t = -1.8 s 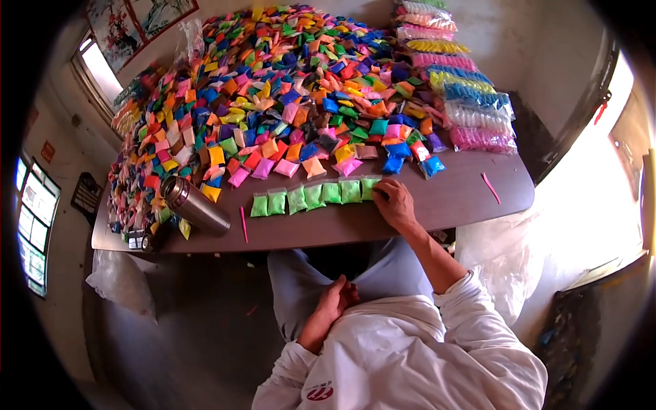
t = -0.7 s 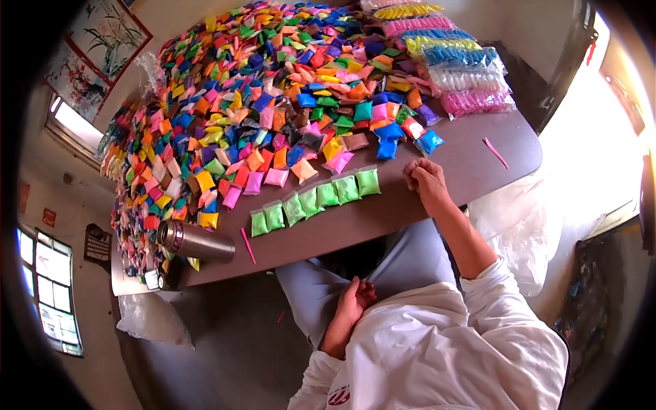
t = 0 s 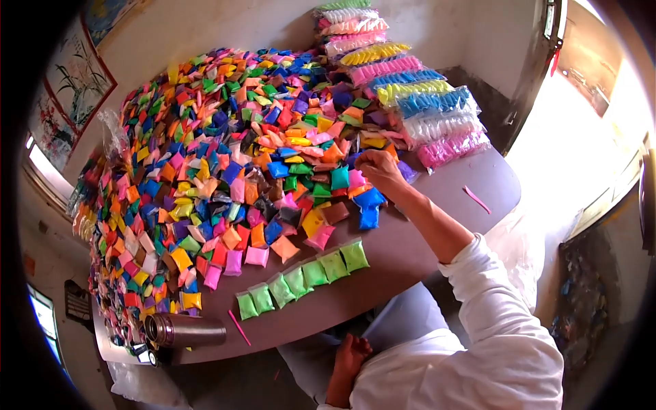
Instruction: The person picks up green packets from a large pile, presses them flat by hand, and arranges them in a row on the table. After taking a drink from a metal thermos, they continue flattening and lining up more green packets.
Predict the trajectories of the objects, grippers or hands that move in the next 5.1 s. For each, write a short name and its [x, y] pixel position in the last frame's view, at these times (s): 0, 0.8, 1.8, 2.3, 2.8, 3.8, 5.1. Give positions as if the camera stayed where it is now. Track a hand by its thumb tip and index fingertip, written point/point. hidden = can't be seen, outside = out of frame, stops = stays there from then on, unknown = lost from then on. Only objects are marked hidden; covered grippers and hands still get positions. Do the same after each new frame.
light green packet: [352, 117] [350, 116] [362, 330] [363, 345] [370, 341] [373, 334] [373, 319]
left hand: [347, 335]/[355, 343] [342, 333]/[351, 339] [358, 344]/[366, 345] [362, 355]/[373, 352] [376, 356]/[378, 351] [377, 349]/[389, 344] [383, 341]/[390, 333]
right hand: [361, 166]/[358, 165] [350, 127]/[355, 120] [377, 332]/[373, 327] [377, 349]/[373, 343] [372, 347]/[368, 348] [384, 348]/[368, 336] [384, 338]/[383, 341]

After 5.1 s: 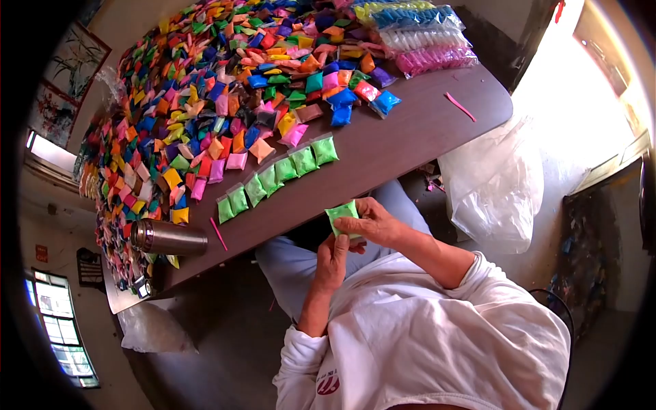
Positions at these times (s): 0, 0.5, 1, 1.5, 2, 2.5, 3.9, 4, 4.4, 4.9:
light green packet: [343, 218] [344, 225] [347, 230] [351, 234] [362, 245] [347, 138] stops
light green packet: [305, 42] [305, 42] [305, 42] [305, 42] [305, 42] [305, 42] [305, 42] [297, 45] [297, 47] [330, 114]
left hand: [343, 234]/[357, 231] [339, 239]/[355, 237] [341, 241]/[354, 240] [343, 246]/[356, 249] [351, 252]/[359, 263] [318, 250]/[328, 259] [304, 242]/[300, 249] [305, 243]/[300, 249] [303, 248]/[295, 255] [320, 241]/[316, 246]
right hand: [339, 224]/[342, 231] [342, 225]/[344, 232] [340, 231]/[334, 222] [343, 243]/[347, 241] [358, 234]/[349, 230] [348, 138]/[355, 133] [283, 48]/[279, 36] [287, 42]/[286, 31] [293, 27]/[293, 30] [321, 74]/[321, 82]

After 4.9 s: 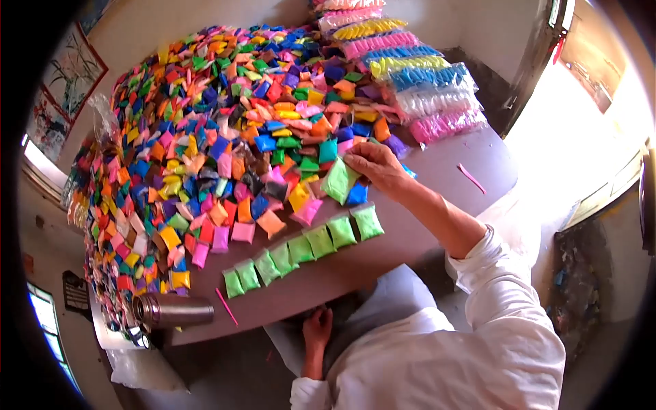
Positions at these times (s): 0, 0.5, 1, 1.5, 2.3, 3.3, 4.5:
light green packet: [339, 180] [359, 279] [359, 293] [369, 305] [371, 307] [365, 311] [369, 321]
left hand: [330, 311]/[326, 314] [359, 307]/[365, 309] [361, 315]/[367, 310] [372, 325]/[374, 320] [377, 329]/[377, 322] [361, 329]/[371, 325] [370, 333]/[372, 326]
right hand: [347, 157]/[344, 163] [379, 280]/[380, 278] [381, 303]/[374, 294] [374, 323]/[369, 323] [367, 323]/[364, 321] [373, 323]/[366, 321] [373, 321]/[369, 328]

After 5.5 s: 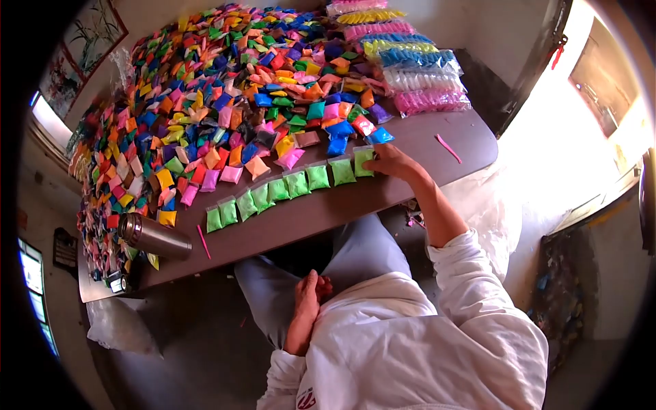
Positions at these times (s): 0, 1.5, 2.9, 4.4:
light green packet: hidden hidden [282, 193] [329, 281]
right hand: [365, 165]/[374, 157] [271, 133]/[269, 130] [277, 182]/[277, 185] [323, 275]/[328, 273]

